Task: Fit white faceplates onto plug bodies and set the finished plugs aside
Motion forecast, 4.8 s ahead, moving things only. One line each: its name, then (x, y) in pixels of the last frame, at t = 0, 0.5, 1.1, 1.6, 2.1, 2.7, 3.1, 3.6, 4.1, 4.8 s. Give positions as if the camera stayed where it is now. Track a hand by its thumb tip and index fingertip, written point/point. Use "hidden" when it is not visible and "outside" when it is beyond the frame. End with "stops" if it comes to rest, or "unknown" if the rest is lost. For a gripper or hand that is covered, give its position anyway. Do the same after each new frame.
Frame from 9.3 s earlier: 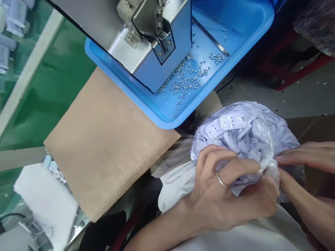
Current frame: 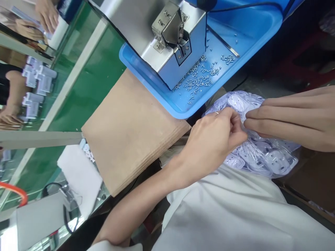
left hand: (231, 132)/(234, 135) (226, 123)/(232, 121) (235, 116)/(237, 118) (237, 120)/(236, 119) (230, 121)/(235, 121) (240, 115)/(244, 119) (235, 115)/(239, 115) (250, 117)/(249, 121) (240, 116)/(241, 118) (235, 110)/(238, 117)

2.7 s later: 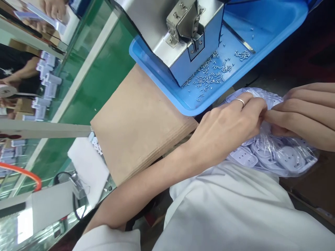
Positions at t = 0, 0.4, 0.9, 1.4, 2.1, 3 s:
clear plastic bag of white faceplates: (270, 136) (268, 136) (268, 135) (265, 137) (263, 137) (259, 134)
left hand: (253, 113)/(256, 118) (247, 114)/(250, 113) (263, 115)/(261, 119) (252, 114)/(252, 117) (247, 108)/(249, 116) (253, 111)/(246, 116)
right hand: (272, 137)/(262, 119) (269, 133)/(276, 122) (271, 130)/(276, 121) (270, 132)/(280, 122) (272, 125)/(280, 123) unknown

